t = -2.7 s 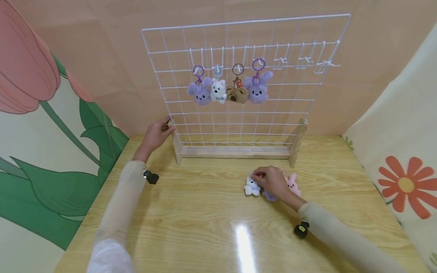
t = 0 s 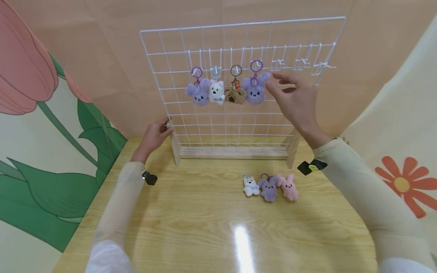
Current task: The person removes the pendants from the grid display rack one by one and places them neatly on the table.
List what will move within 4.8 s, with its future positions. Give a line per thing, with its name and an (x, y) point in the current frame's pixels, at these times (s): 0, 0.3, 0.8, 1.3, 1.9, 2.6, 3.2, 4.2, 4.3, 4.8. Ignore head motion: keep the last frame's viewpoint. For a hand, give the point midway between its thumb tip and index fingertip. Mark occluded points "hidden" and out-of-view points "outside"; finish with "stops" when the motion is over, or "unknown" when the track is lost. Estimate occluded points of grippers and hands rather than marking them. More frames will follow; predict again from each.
purple plush bunny keychain: (255, 92) (255, 92) (255, 92) (254, 92) (254, 92) (258, 98) (253, 116) (242, 152) (241, 156) (234, 173)
right hand: (277, 78) (273, 73) (268, 70) (265, 69) (268, 70) (272, 75) (266, 97) (254, 140) (253, 144) (245, 164)

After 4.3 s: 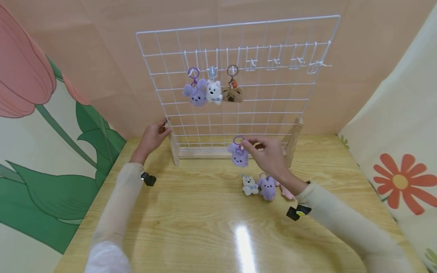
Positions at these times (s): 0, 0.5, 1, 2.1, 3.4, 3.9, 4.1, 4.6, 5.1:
purple plush bunny keychain: (239, 155) (232, 173) (232, 185) stops
right hand: (250, 144) (243, 163) (241, 178) (241, 177) (241, 177) (243, 176) (244, 172) (246, 148) (250, 122)

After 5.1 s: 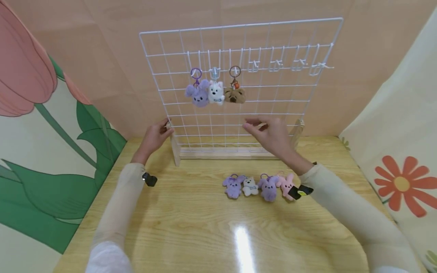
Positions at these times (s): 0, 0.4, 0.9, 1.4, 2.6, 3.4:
right hand: (252, 123) (253, 104) (250, 86) (245, 78) (248, 74) (248, 79)

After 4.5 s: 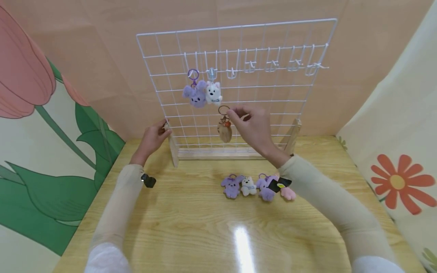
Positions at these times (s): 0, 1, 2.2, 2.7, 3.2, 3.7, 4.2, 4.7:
brown plush capybara keychain: hidden (220, 156) (214, 187) (212, 197) (214, 193) stops

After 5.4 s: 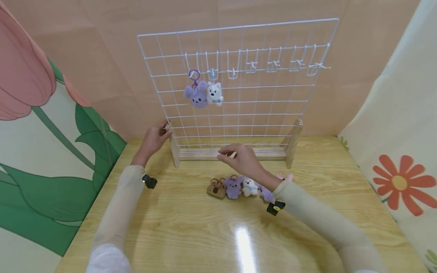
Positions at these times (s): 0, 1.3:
right hand: (225, 155) (228, 91)

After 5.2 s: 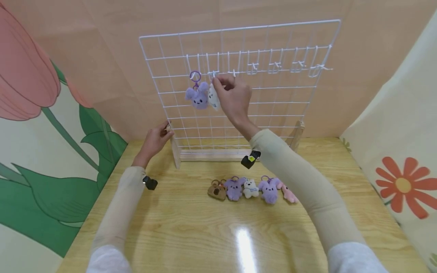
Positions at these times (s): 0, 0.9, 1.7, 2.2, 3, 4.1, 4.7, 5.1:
white plush dog keychain: (214, 98) (214, 104) (209, 130) (205, 145) (201, 171) (200, 193) stops
right hand: (222, 79) (222, 88) (216, 117) (212, 135) (208, 161) (205, 185) (207, 179) (207, 179)

